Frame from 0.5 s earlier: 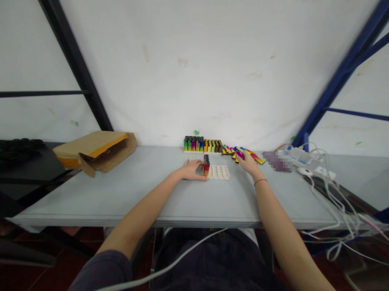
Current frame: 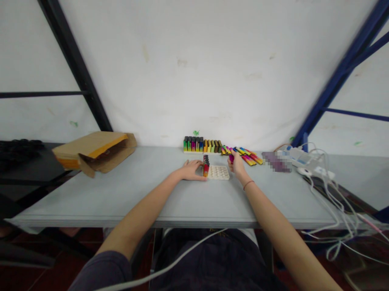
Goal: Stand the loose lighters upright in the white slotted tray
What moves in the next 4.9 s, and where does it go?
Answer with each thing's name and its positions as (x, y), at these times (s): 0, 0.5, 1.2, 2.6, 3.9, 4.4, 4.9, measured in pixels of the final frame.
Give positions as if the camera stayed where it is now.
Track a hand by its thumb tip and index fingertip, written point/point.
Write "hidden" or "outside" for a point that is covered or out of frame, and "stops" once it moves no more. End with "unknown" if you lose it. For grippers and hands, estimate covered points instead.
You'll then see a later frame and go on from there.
magenta and yellow lighter: (232, 160) (234, 160) (236, 160) (210, 162) stops
red and yellow lighter: hidden hidden hidden hidden hidden (250, 163) (244, 153)
right hand: (232, 149)/(231, 160) (237, 149)/(234, 160) (240, 151)/(237, 161) (214, 162)/(210, 156) (248, 160)/(247, 162) (249, 163)/(248, 165) (240, 151)/(242, 155)

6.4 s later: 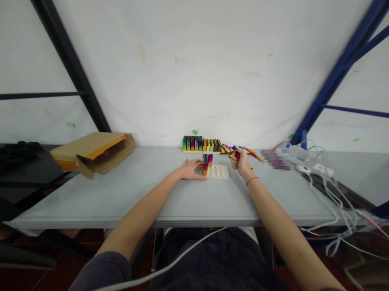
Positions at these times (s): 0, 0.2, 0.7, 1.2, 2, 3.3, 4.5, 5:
red and yellow lighter: (237, 157) (237, 157) (233, 158) (222, 156) (211, 163) stops
purple and yellow lighter: hidden hidden (247, 164) (247, 164) (247, 164) (249, 155) (234, 159) (236, 158)
right hand: (238, 148)/(237, 159) (238, 147)/(237, 159) (233, 148)/(232, 159) (220, 152)/(220, 156) (213, 159)/(213, 157) (243, 152)/(244, 152) (233, 151)/(232, 159) (237, 148)/(235, 158)

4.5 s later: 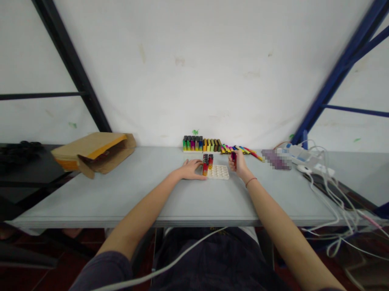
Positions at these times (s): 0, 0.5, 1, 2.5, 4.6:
purple and yellow lighter: (234, 158) (236, 158) (234, 156) (210, 166) (210, 166)
right hand: (233, 151)/(233, 159) (237, 148)/(235, 158) (233, 149)/(232, 156) (224, 154)/(222, 155) (237, 150)/(231, 158)

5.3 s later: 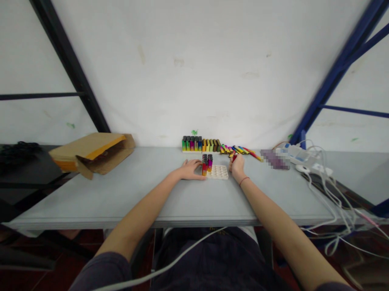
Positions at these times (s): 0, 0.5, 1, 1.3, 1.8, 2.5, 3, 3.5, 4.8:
red and yellow lighter: (233, 161) (234, 161) (220, 161) (214, 165) (210, 167) stops
red and yellow lighter: (256, 156) (256, 156) (256, 156) (256, 156) (256, 156) (256, 156) (250, 153) (247, 151) (248, 168)
right hand: (238, 152)/(232, 159) (239, 152)/(234, 159) (220, 154)/(220, 156) (214, 162)/(213, 161) (209, 165)/(210, 159) (216, 156)/(213, 153) (243, 153)/(244, 149) (241, 155)/(242, 150) (240, 159)/(241, 162)

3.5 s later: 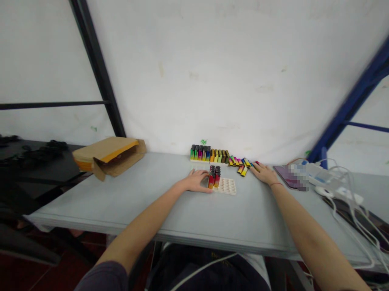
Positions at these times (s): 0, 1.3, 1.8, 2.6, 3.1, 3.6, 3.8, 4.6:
red and yellow lighter: (254, 166) (252, 172) (246, 170) (245, 171) (245, 171) (237, 168) (226, 176) (217, 182)
red and yellow lighter: (258, 165) (258, 184) (259, 184) (260, 186) (260, 186) (260, 186) (260, 186) hidden
right hand: (251, 168)/(253, 163) (250, 172)/(252, 176) (243, 163)/(244, 167) (250, 160)/(244, 171) (251, 161)/(245, 171) (235, 161)/(232, 163) (227, 169)/(226, 168) (244, 168)/(242, 168)

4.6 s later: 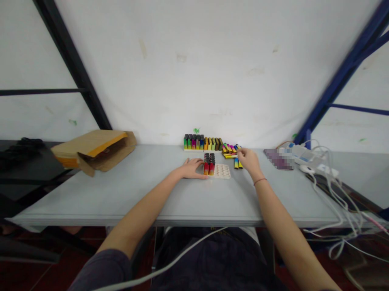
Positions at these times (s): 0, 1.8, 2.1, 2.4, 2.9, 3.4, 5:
red and yellow lighter: hidden hidden hidden (246, 154) (221, 157) (217, 161) (216, 161)
blue and yellow lighter: (240, 164) (240, 164) (240, 164) (240, 164) (240, 164) (240, 164) (239, 154)

